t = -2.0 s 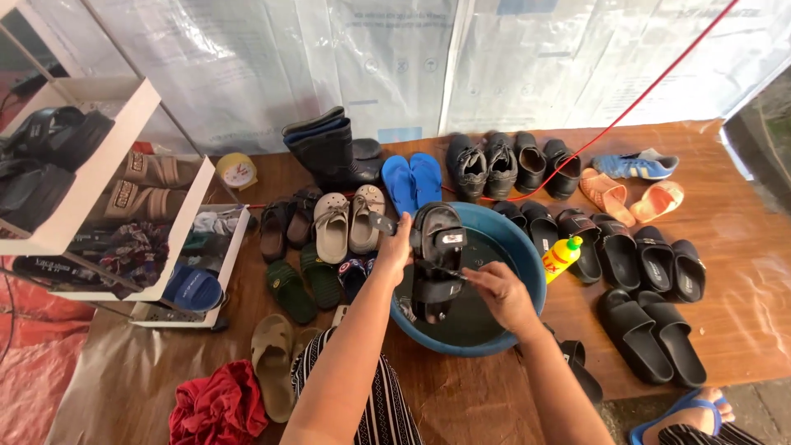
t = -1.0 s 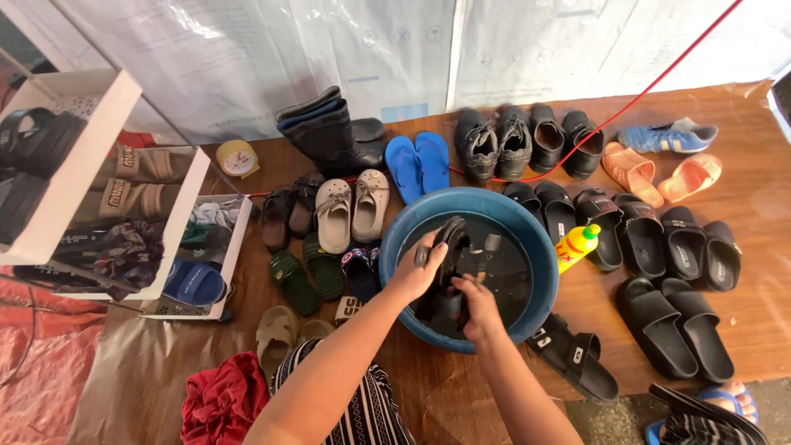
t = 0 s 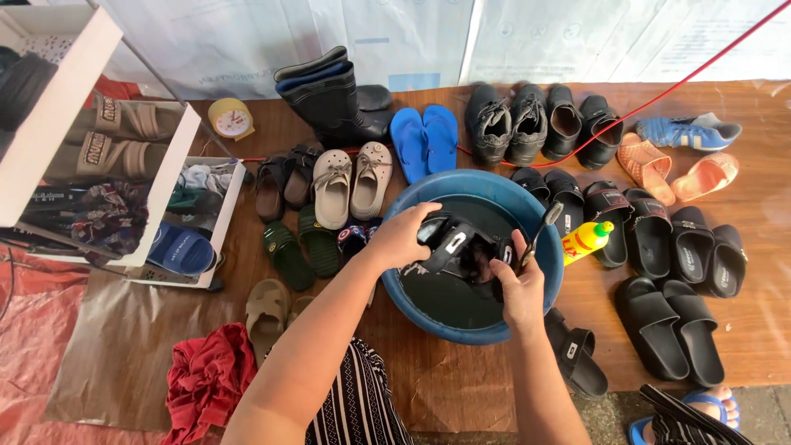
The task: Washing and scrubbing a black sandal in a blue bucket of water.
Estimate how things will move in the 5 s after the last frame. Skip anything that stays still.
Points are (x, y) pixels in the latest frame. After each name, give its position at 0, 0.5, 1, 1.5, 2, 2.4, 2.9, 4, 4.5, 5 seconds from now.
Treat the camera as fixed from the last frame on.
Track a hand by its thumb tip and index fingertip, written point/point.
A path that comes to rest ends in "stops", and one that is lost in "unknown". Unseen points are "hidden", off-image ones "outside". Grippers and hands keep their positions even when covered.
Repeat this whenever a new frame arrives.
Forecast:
black two-strap sandal: (462, 251) (455, 267) (447, 268) (395, 247) (409, 233) (423, 243) (424, 245) (426, 238) (419, 234) (424, 244)
black toothbrush: (539, 235) (515, 231) (508, 232) (508, 237) (482, 259) (454, 282) (448, 279) (476, 265) (485, 248) (466, 261)
left hand: (423, 248)/(440, 207) (444, 233)/(419, 231) (432, 226)/(418, 248) (389, 206)/(376, 222) (381, 193)/(373, 215) (401, 201)/(390, 224) (400, 202)/(393, 225) (399, 194)/(386, 221) (394, 193)/(381, 221) (401, 203)/(388, 228)
right hand: (494, 262)/(520, 232) (482, 268)/(498, 231) (474, 274)/(494, 236) (518, 269)/(518, 251) (484, 298)/(472, 279) (453, 287)/(449, 273) (451, 286)/(448, 277) (484, 284)/(482, 271) (494, 282)/(495, 268) (473, 284)/(471, 271)

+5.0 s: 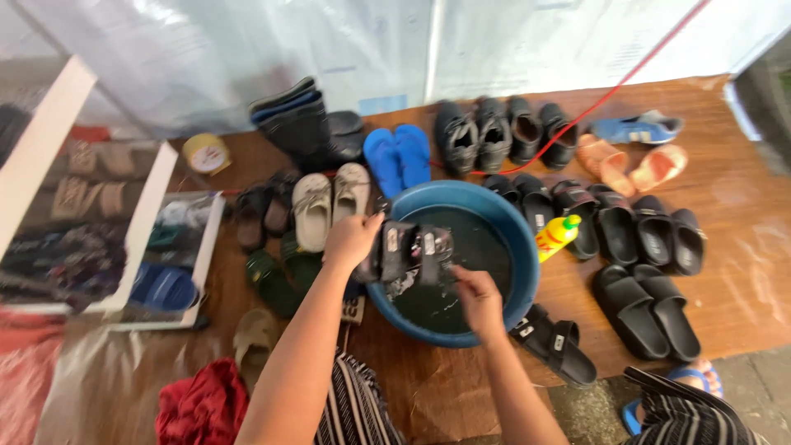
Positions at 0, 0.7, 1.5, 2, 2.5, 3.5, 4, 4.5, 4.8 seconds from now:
black toothbrush: (447, 266) (448, 265) (448, 264) (447, 263) (447, 264) (436, 280) (451, 276) (445, 264) (447, 262)
right hand: (456, 287)/(453, 274) (486, 299)/(485, 299) (456, 280)/(450, 265) (453, 281)/(448, 268) (456, 282)/(452, 271) (440, 289)/(430, 277) (456, 285)/(447, 274) (447, 278)/(440, 268) (455, 277)/(451, 268)

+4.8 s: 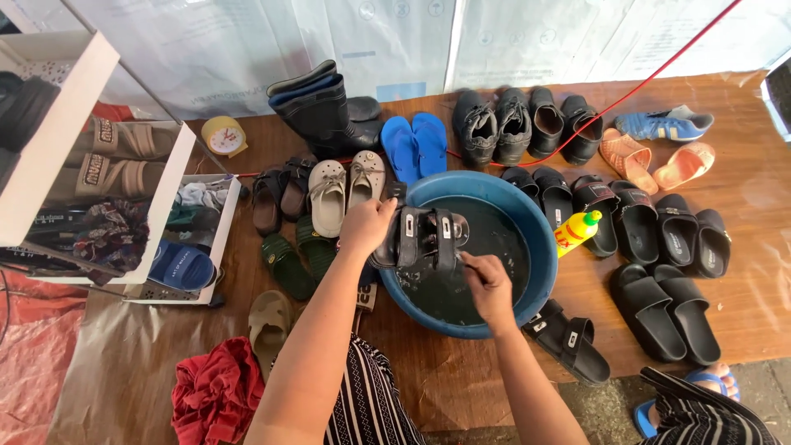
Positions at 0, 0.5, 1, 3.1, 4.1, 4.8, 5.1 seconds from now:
black two-strap sandal: (421, 236) (420, 238) (413, 239) (466, 253) (446, 250) (442, 225) (428, 214)
black toothbrush: (459, 255) (478, 245) (490, 250) (517, 224) (509, 215) (459, 239) (440, 245)
left hand: (394, 200)/(385, 222) (387, 200)/(381, 226) (385, 201)/(377, 226) (465, 330)/(466, 309) (412, 246)/(409, 239) (408, 242)/(407, 225) (402, 235)/(399, 221)
right hand: (466, 270)/(462, 260) (494, 273)/(492, 258) (493, 274)/(494, 262) (500, 250)/(493, 255) (521, 245)/(501, 243) (472, 265)/(468, 244) (461, 279)/(455, 254)

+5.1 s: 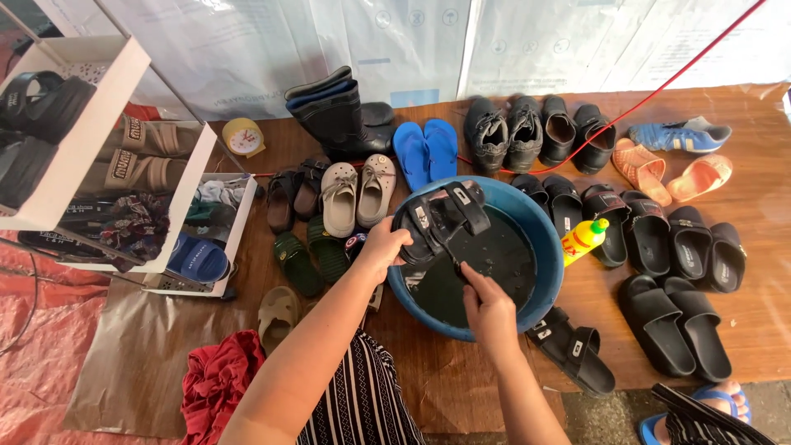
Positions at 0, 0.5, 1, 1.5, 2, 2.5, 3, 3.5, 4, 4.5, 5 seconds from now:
black two-strap sandal: (439, 221) (434, 217) (448, 226) (449, 230) (446, 246) (434, 241) (434, 244) (435, 243) (432, 241) (427, 231) (429, 234)
black toothbrush: (450, 252) (448, 257) (460, 251) (468, 241) (503, 234) (485, 258) (468, 247) (465, 252) (453, 250) (444, 255) (441, 256)
left hand: (412, 241)/(410, 227) (412, 240)/(406, 228) (415, 249)/(410, 233) (416, 242)/(410, 227) (412, 244)/(408, 229) (404, 234)/(401, 223) (406, 235)/(402, 225) (406, 234)/(401, 222) (403, 232)/(396, 222) (399, 227)/(387, 216) (400, 227)/(389, 217)
right hand: (470, 287)/(464, 262) (470, 289)/(460, 265) (471, 283)/(468, 259) (481, 276)/(479, 250) (508, 275)/(509, 249) (498, 289)/(494, 269) (478, 274)/(474, 252) (471, 273)/(468, 252) (466, 281)/(460, 258) (453, 284)/(449, 261) (463, 290)/(454, 264)

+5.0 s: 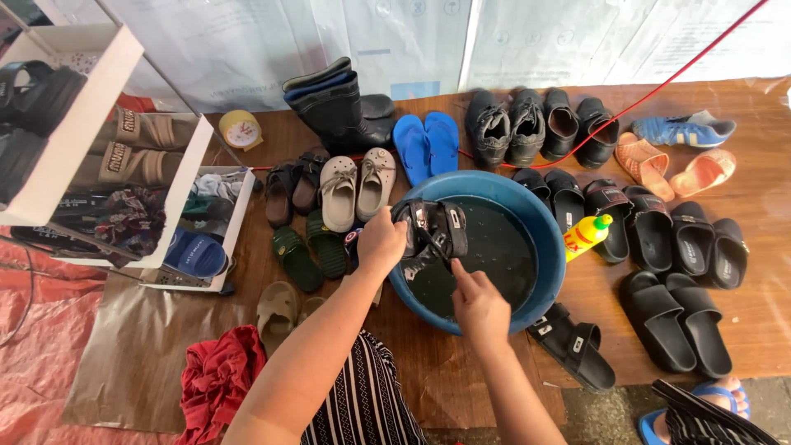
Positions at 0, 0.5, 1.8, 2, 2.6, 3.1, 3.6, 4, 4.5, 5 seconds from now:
black two-strap sandal: (430, 230) (425, 224) (426, 231) (427, 230) (431, 246) (433, 238) (425, 224) (427, 220) (429, 224) (435, 227)
black toothbrush: (441, 252) (437, 257) (473, 291) (488, 257) (443, 248) (447, 236) (444, 249) (430, 256) (448, 254) (455, 242)
right hand: (463, 287)/(454, 261) (456, 291)/(448, 265) (496, 302)/(491, 296) (502, 286)/(497, 268) (453, 286)/(448, 255) (462, 271)/(455, 244) (455, 289)/(449, 262) (453, 293)/(442, 268) (465, 288)/(457, 264) (470, 285)/(466, 256)

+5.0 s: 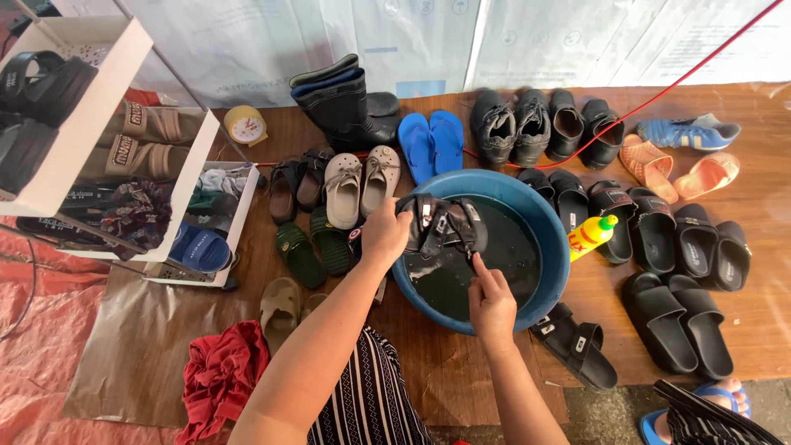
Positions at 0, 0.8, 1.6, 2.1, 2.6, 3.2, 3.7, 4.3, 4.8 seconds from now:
black two-strap sandal: (442, 226) (434, 228) (427, 218) (440, 226) (440, 225) (443, 234) (449, 233) (456, 240) (464, 253)
black toothbrush: (462, 241) (443, 260) (463, 292) (448, 249) (445, 258) (457, 253) (457, 252) (471, 252) (472, 247)
left hand: (409, 213)/(400, 205) (396, 219)/(389, 214) (390, 216)/(381, 215) (404, 223)/(400, 228) (405, 214)/(397, 201) (410, 221)/(414, 198) (412, 221)/(414, 198) (421, 230)/(422, 207) (436, 251)/(438, 219)
right hand: (477, 285)/(473, 256) (462, 291)/(454, 266) (490, 303)/(478, 296) (462, 281)/(460, 260) (469, 287)/(461, 262) (470, 287)/(466, 261) (473, 288)/(470, 262) (482, 286)/(479, 263) (460, 270)/(458, 259)

